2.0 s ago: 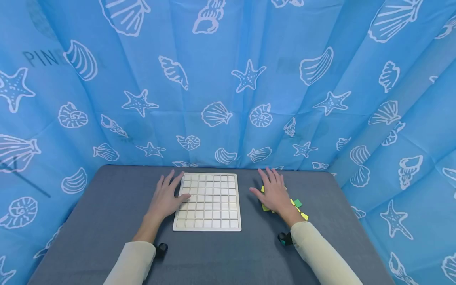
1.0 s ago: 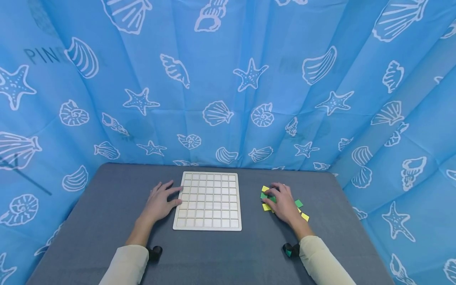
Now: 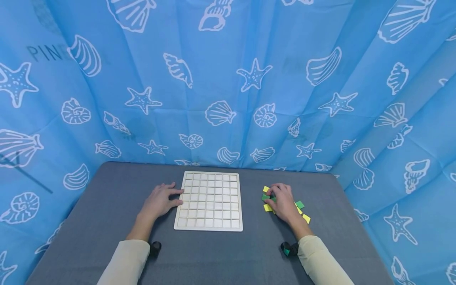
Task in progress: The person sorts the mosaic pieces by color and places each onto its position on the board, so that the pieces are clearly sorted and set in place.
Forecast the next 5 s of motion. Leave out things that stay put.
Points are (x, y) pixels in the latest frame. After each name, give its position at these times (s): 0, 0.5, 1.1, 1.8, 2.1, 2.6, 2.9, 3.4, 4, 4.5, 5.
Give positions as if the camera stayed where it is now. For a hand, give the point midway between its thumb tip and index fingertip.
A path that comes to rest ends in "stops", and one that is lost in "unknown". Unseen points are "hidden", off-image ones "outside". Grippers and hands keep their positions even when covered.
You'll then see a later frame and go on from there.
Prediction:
green square mosaic tile: (265, 198) (261, 194) (245, 187) (227, 184) (219, 183) (206, 184) (197, 183) (188, 182) stops
right hand: (270, 198) (266, 196) (250, 186) (234, 182) (224, 181) (212, 181) (204, 181) (194, 180) (192, 181) (192, 185) (196, 184)

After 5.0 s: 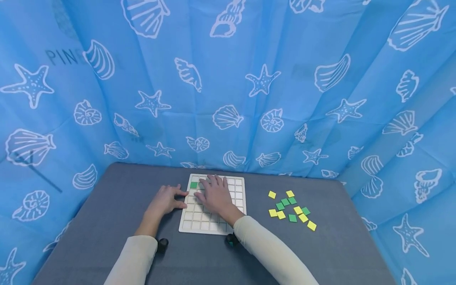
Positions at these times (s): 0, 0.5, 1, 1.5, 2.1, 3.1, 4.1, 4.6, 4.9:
green square mosaic tile: (280, 206) (280, 206) (280, 206) (280, 206) (280, 206) (280, 206) (280, 207) (275, 200) (271, 198)
right hand: (202, 186) (209, 189) (221, 192) unknown

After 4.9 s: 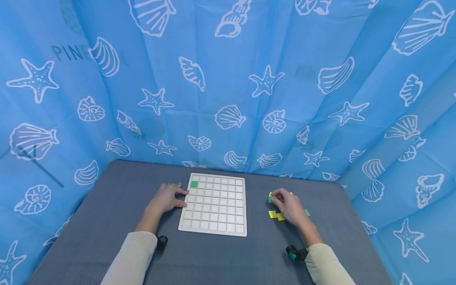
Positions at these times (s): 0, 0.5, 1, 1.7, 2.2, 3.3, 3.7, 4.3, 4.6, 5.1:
green square mosaic tile: (271, 199) (258, 194) (248, 189) (232, 187) (219, 186) (202, 184) stops
right hand: (276, 198) (263, 191) (254, 187) (238, 185) (226, 184) (207, 182) (206, 182) (206, 185) stops

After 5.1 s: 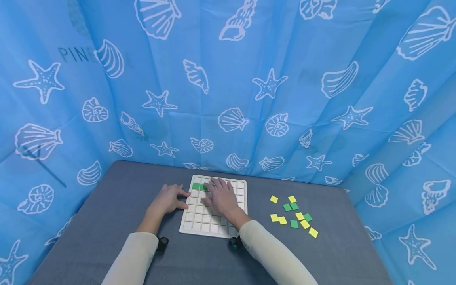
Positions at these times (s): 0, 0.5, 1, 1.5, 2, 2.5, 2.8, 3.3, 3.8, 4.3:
right hand: (207, 191) (210, 192) (218, 194) (229, 195) unknown

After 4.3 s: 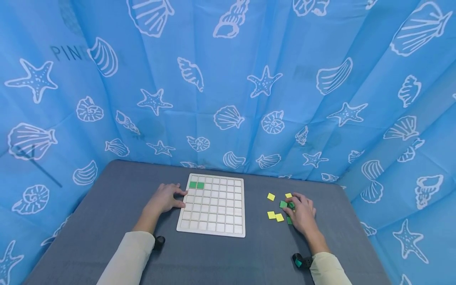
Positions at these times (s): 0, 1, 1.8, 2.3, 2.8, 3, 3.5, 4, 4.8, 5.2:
green square mosaic tile: (284, 204) (267, 197) (249, 191) (236, 189) (223, 188) (218, 187) (209, 185) stops
right hand: (289, 205) (273, 197) (255, 190) (243, 188) (230, 185) (225, 184) (216, 183) (213, 183) (213, 188) (210, 190)

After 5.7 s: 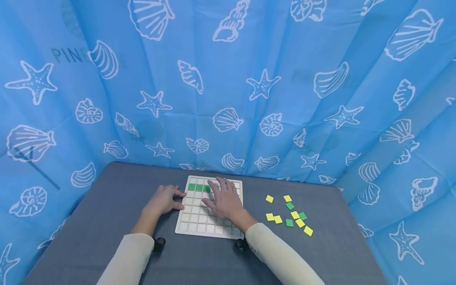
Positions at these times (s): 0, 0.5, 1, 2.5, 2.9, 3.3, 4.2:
green square mosaic tile: (289, 222) (289, 222) (289, 222) (289, 222) (289, 222) (289, 222) (282, 215)
right hand: (210, 189) (217, 190) (225, 194) (281, 210) (291, 217) (291, 222) (285, 214)

